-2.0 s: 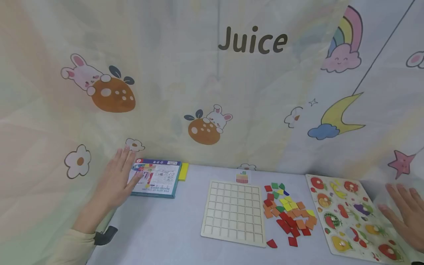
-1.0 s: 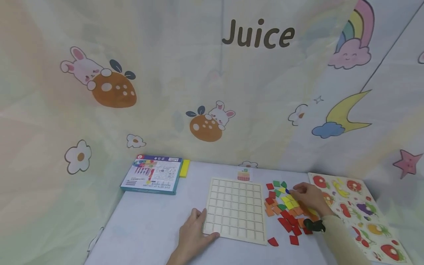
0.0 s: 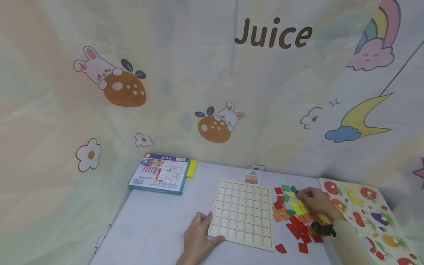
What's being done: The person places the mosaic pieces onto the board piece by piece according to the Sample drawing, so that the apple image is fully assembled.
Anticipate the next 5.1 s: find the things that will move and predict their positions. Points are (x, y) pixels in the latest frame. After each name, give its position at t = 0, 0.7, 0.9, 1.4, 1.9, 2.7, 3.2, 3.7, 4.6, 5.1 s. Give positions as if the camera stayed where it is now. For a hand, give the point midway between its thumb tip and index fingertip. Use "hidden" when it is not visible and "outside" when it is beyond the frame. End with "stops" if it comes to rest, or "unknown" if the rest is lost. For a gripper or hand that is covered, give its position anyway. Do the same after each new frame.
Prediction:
blue mosaic piece: (297, 194) (284, 188) (278, 188) (260, 187) (242, 187) (235, 191) stops
left hand: (220, 226) (219, 227) (219, 227) (220, 227) (219, 226) (219, 226) (219, 226) (219, 227) (208, 206) (214, 210)
right hand: (302, 196) (290, 188) (282, 189) (262, 189) (246, 190) (240, 193) (239, 194) (237, 195) (275, 187) (301, 194)

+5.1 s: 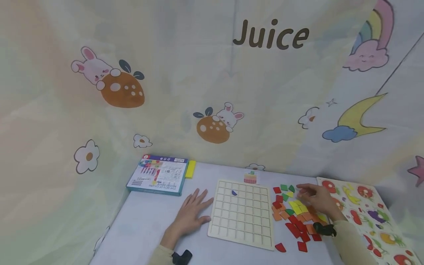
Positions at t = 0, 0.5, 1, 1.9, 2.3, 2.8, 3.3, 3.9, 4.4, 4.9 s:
green quarter-circle mosaic piece: (291, 188) (291, 188) (292, 188) (288, 189) (288, 187) (288, 188) (277, 182) (252, 186) (242, 188) (241, 187)
right hand: (299, 193) (294, 192) (292, 190) (289, 191) (289, 188) (290, 189) (280, 184) (255, 186) (246, 188) (243, 186)

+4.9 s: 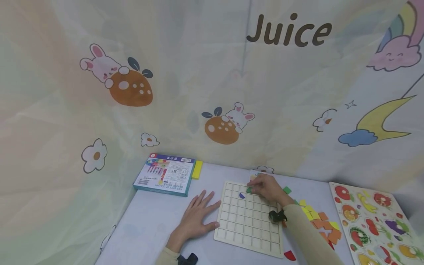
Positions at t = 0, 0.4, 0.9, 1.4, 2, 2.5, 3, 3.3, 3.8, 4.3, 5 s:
green quarter-circle mosaic piece: (287, 190) (287, 190) (287, 190) (287, 190) (288, 191) (289, 192) (289, 192) (289, 190) (275, 186) (261, 190) (258, 192)
right hand: (251, 189) (252, 192) (252, 192) (252, 191) (282, 187) (291, 193) (293, 195) (292, 193) (279, 189) (264, 192) (261, 194)

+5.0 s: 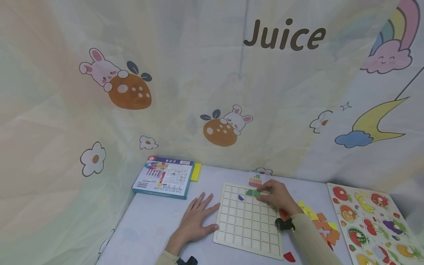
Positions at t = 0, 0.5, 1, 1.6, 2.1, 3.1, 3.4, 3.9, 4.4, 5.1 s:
green quarter-circle mosaic piece: (299, 220) (299, 220) (299, 220) (299, 220) (299, 220) (298, 221) (299, 214) (293, 205) (277, 202) (260, 198)
right hand: (259, 195) (260, 195) (270, 191) (295, 207) (297, 207) (301, 223) (303, 215) (293, 206) (281, 203) (263, 200)

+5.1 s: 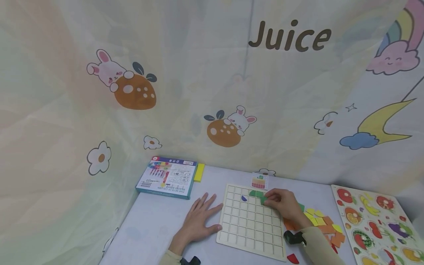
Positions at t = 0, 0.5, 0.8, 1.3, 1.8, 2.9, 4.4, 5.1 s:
green quarter-circle mosaic piece: (301, 207) (301, 207) (301, 207) (301, 207) hidden (300, 206) (293, 198) (270, 196)
right hand: (267, 201) (264, 201) (264, 202) (261, 203) (271, 199) (302, 209) (296, 201) (273, 198)

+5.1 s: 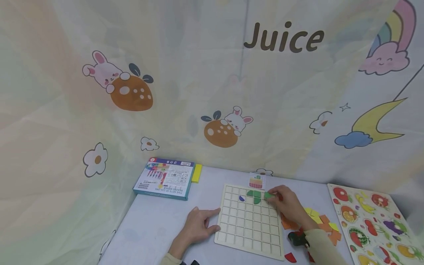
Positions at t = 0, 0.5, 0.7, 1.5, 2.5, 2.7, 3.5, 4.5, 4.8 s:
green quarter-circle mosaic piece: (268, 196) (253, 198) (251, 198) stops
yellow mosaic piece: hidden (307, 212) (307, 212) (307, 212) (307, 212) (307, 212) (307, 211) (293, 200) (284, 198)
right hand: (270, 197) (255, 200) (253, 201) (254, 201) (291, 199) (306, 206) (308, 210) (296, 201) (287, 200)

